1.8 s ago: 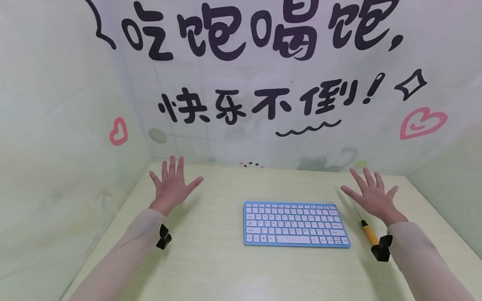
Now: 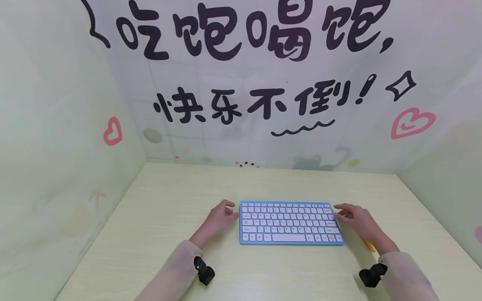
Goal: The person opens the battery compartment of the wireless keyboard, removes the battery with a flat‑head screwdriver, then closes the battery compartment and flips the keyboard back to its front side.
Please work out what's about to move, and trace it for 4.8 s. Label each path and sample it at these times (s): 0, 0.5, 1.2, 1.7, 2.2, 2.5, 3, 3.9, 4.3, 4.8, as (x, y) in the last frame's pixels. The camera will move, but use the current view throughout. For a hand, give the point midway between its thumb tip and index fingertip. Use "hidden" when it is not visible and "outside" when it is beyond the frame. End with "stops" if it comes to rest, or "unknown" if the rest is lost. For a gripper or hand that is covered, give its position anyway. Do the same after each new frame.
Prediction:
blue wireless keyboard: (290, 222) (290, 223) (290, 223) (290, 223) (291, 222) (291, 219) (289, 215) (279, 207) (280, 202) (280, 196)
left hand: (237, 210) (243, 211) (246, 212) (244, 212) (243, 211) (243, 208) (242, 201) (232, 189) (235, 181) (237, 172)
right hand: (337, 214) (334, 218) (334, 219) (334, 218) (335, 217) (335, 216) (334, 212) (323, 204) (324, 200) (323, 198)

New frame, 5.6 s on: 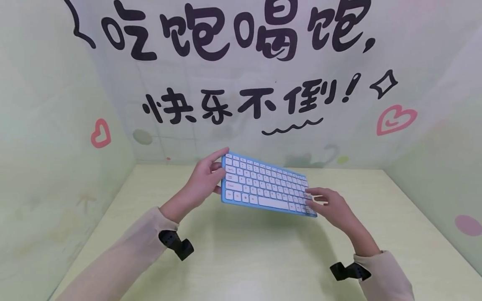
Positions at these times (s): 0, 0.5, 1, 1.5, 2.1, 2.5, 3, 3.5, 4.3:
blue wireless keyboard: (269, 185) (269, 185) (268, 183) (272, 174) (277, 175) (283, 171) (287, 169) (293, 165) (300, 161)
left hand: (227, 158) (230, 155) (235, 155) (246, 149) (265, 144) (276, 137) (284, 133) (291, 133) (289, 140)
right hand: (307, 197) (278, 211) (276, 209) (285, 196) (290, 195) (296, 193) (300, 190) (307, 187) (309, 181)

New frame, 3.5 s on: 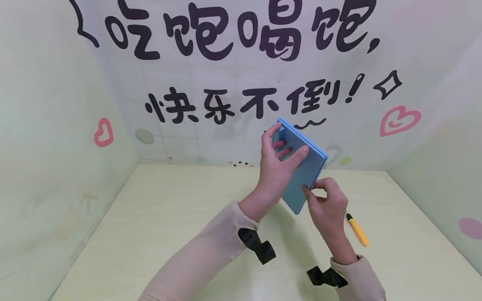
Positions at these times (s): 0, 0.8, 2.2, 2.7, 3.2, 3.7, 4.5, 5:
blue wireless keyboard: (297, 166) (303, 162) (304, 155) (305, 153) (308, 153) (311, 155) (306, 163) (298, 165)
small blue battery cover: hidden hidden (294, 119) (301, 117) (309, 116) (319, 118) (319, 125) (316, 128)
left hand: (294, 134) (292, 141) (270, 177) (259, 184) (255, 186) (256, 184) (250, 187) (242, 185)
right hand: (310, 187) (312, 181) (316, 173) (316, 172) (319, 170) (324, 171) (324, 174) (320, 178)

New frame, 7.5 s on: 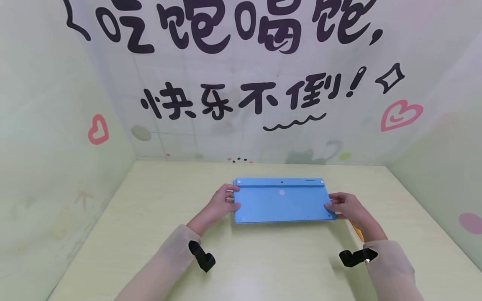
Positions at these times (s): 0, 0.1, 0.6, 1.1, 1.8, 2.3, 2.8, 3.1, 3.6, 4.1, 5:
blue wireless keyboard: (283, 201) (284, 202) (287, 211) (287, 215) stops
small blue battery cover: (310, 181) (311, 183) (313, 193) (312, 196) stops
left hand: (240, 198) (241, 198) (245, 208) (245, 212) (245, 214) (248, 207) (274, 196) (284, 196) (300, 201) (310, 201) (313, 201)
right hand: (329, 203) (330, 206) (333, 215) stops

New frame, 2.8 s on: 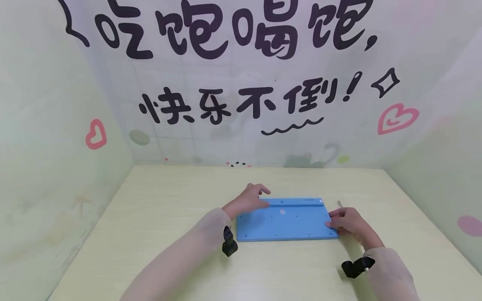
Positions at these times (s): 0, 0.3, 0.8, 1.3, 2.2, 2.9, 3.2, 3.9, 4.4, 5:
left hand: (272, 200) (282, 199) (298, 205) (308, 204) (311, 204) (314, 202) stops

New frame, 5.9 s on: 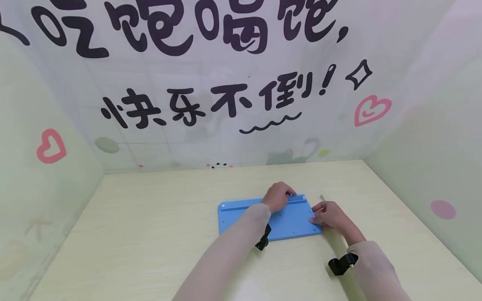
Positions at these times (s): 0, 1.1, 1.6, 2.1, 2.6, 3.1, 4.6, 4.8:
small blue battery cover: (291, 194) (270, 191) (266, 193) stops
left hand: (295, 195) (269, 188) (264, 191) (263, 190) (263, 190) (263, 190) (265, 202) (265, 202)

